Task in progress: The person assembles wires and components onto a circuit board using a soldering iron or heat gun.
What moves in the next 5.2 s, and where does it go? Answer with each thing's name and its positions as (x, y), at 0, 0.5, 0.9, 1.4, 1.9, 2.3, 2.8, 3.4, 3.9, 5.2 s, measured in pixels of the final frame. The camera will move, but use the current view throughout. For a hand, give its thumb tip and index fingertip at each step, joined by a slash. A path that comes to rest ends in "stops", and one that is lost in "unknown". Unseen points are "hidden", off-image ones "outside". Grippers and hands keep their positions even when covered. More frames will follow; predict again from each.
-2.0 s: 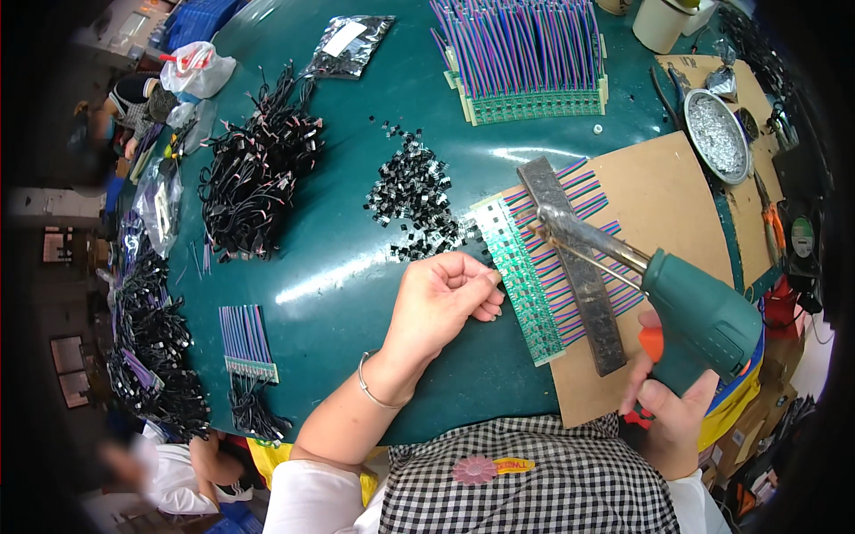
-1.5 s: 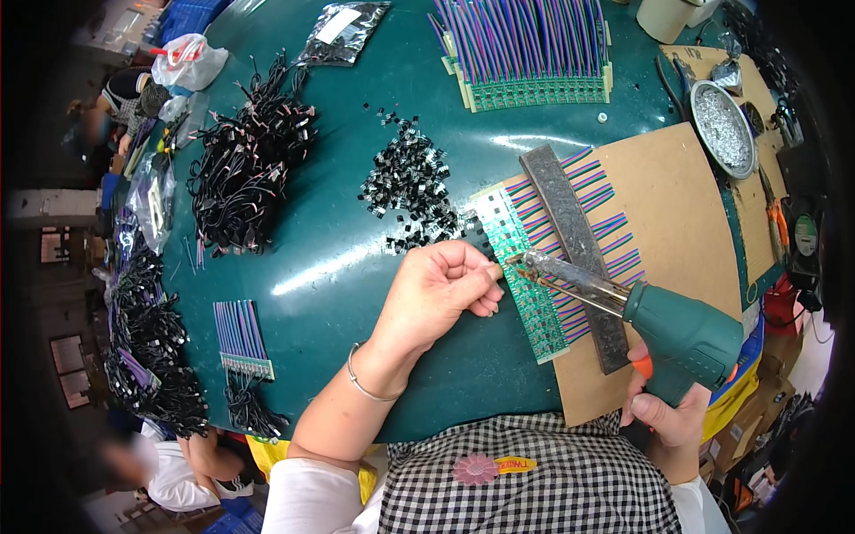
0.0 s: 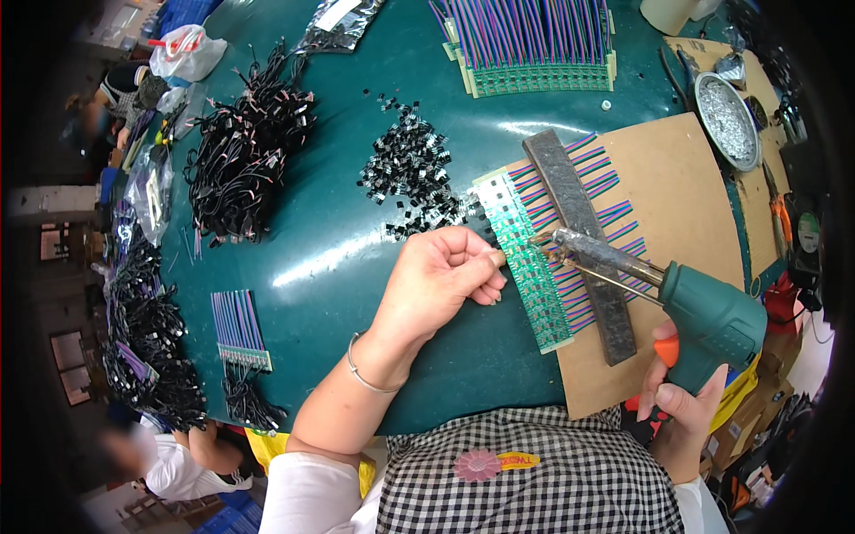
green soldering gun: (697, 302) (742, 270) (793, 191) (769, 250) (731, 266) (672, 287) (658, 301) (637, 301) (687, 318) (677, 316)
small black component: hidden hidden hidden (406, 233) (510, 316) (606, 394) (597, 392) (576, 389) (510, 264) (509, 264)
right hand: (658, 390)/(670, 325) (705, 369)/(713, 289) (762, 230)/(762, 200) (729, 339)/(733, 269) (693, 374)/(686, 296) (610, 397)/(641, 306) (597, 409)/(629, 320) (588, 397)/(603, 318) (656, 404)/(667, 331) (643, 399)/(659, 334)

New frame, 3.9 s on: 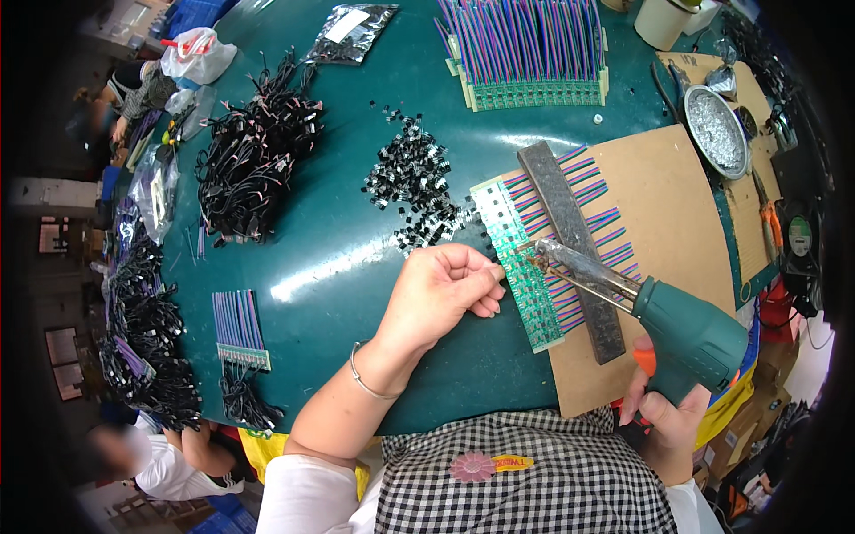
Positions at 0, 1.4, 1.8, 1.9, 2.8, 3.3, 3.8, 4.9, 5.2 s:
green soldering gun: (675, 318) (665, 316) (678, 320) (691, 311) (712, 295) (710, 295) (707, 305) (663, 332) (663, 334)
small black component: hidden hidden hidden hidden (390, 230) (406, 246) (506, 283) stops
left hand: (496, 269)/(497, 278) (496, 270)/(497, 276) (499, 269)/(498, 276) (498, 268)/(497, 276) (386, 234)/(388, 220) (403, 250)/(399, 248) (500, 283)/(493, 270) (500, 283)/(482, 266) (502, 281)/(479, 265)
right hand: (646, 400)/(656, 332) (634, 395)/(648, 335) (642, 400)/(655, 342) (653, 398)/(664, 334) (679, 384)/(686, 319) (675, 381)/(686, 313) (668, 392)/(681, 323) (631, 406)/(641, 359) (630, 406)/(641, 366)

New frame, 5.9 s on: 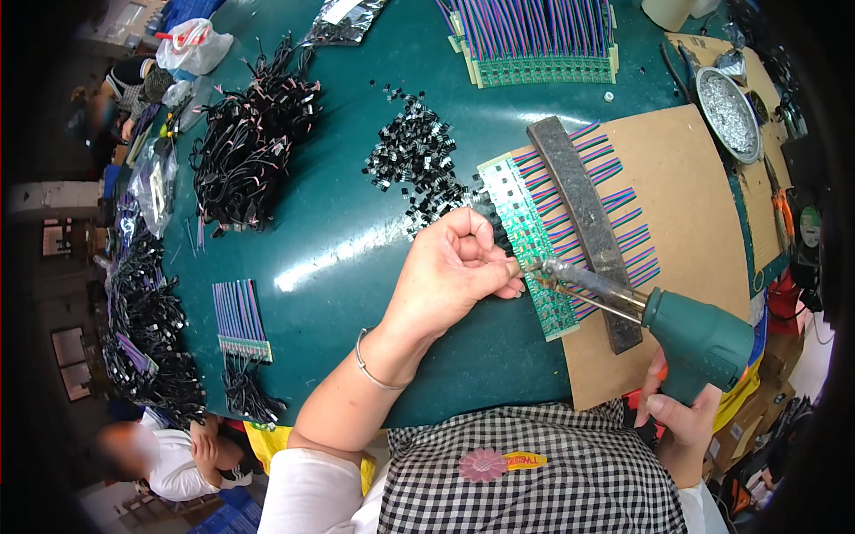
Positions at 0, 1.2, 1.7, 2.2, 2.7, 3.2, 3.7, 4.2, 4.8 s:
green soldering gun: (684, 324) (798, 262) (812, 211) (786, 281) (763, 290) (743, 294) (741, 301) (739, 306) (698, 334)
small black component: hidden hidden hidden (399, 235) (405, 244) (442, 262) (518, 280) stops
left hand: (512, 265)/(487, 248) (505, 265)/(482, 250) (476, 259)/(465, 244) (394, 244)/(388, 233) (399, 248)/(387, 245) (430, 265)/(434, 259) (509, 279)/(510, 278) (510, 275)/(497, 257) unknown
right hand: (652, 403)/(666, 342) (767, 341)/(761, 274) (782, 248)/(782, 224) (743, 364)/(759, 291) (723, 376)/(738, 304) (700, 383)/(720, 305) (699, 385)/(714, 315) (695, 391)/(712, 321) (661, 414)/(684, 344)

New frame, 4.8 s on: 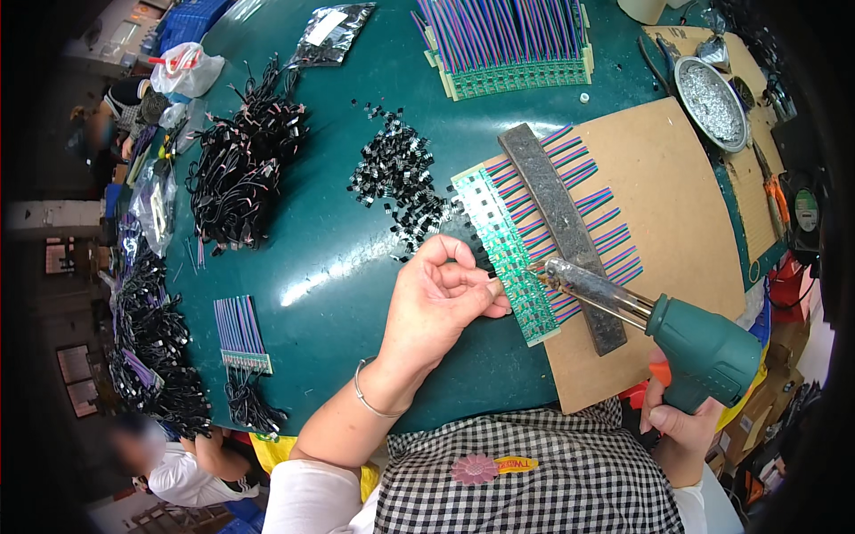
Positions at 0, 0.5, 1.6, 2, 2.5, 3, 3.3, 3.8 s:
green soldering gun: (688, 331) (673, 336) (674, 339) (694, 325) (809, 227) (788, 224) (786, 251) (770, 282)
small black component: hidden hidden hidden hidden hidden (403, 261) (392, 262) (446, 301)
right hand: (651, 414)/(674, 342) (636, 414)/(655, 352) (641, 412)/(655, 356) (659, 402)/(672, 341) (781, 290)/(775, 226) (754, 290)/(757, 237) (742, 329)/(748, 264) (719, 367)/(731, 292)

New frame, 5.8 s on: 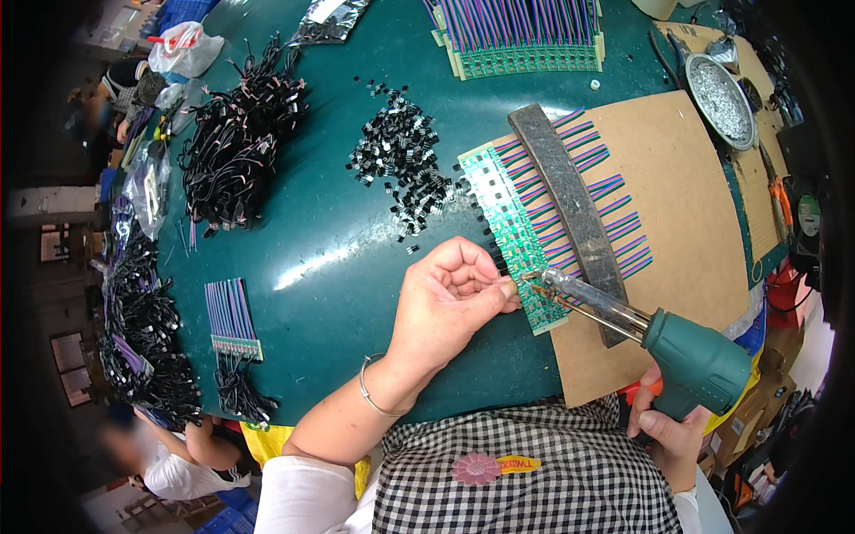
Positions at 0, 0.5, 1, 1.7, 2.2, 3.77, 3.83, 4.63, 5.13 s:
green soldering gun: (684, 347) (679, 347) (679, 344) (695, 338) (696, 332) (685, 311) (685, 310) (682, 328) (734, 308)
right hand: (639, 418)/(654, 370) (637, 417)/(653, 360) (636, 417)/(648, 364) (653, 418)/(668, 354) (650, 412)/(669, 345) (639, 403)/(654, 339) (638, 403)/(652, 340) (636, 413)/(654, 350) (691, 385)/(700, 324)

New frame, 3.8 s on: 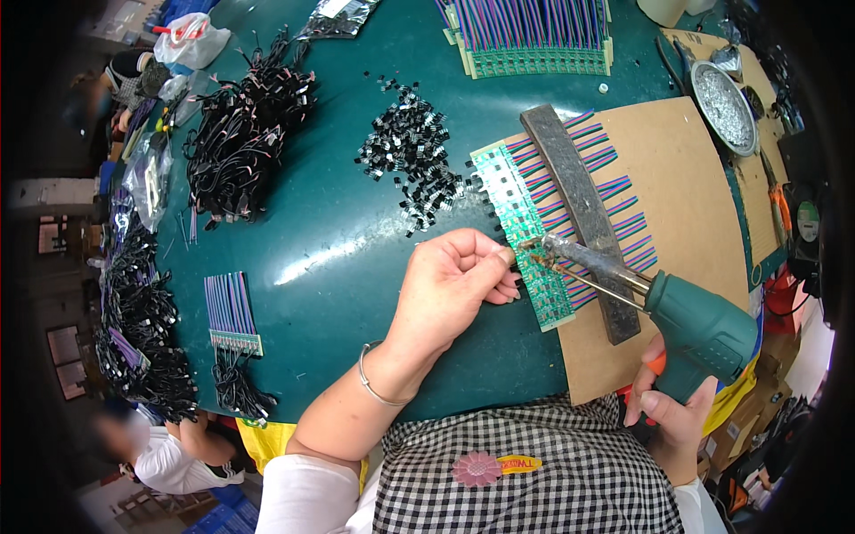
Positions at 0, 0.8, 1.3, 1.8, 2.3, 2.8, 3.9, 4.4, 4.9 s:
green soldering gun: (688, 310) (685, 327) (735, 308) (799, 198) (806, 220) (761, 274) (695, 353) (693, 356) (685, 356)
small black component: hidden hidden hidden hidden hidden (423, 221) (528, 293) stops
right hand: (642, 400)/(655, 339) (640, 410)/(657, 349) (694, 382)/(702, 324) (768, 229)/(772, 206) (776, 287)/(791, 244) (722, 353)/(740, 283) (656, 424)/(677, 362) (651, 423)/(669, 370) (645, 418)/(660, 387)

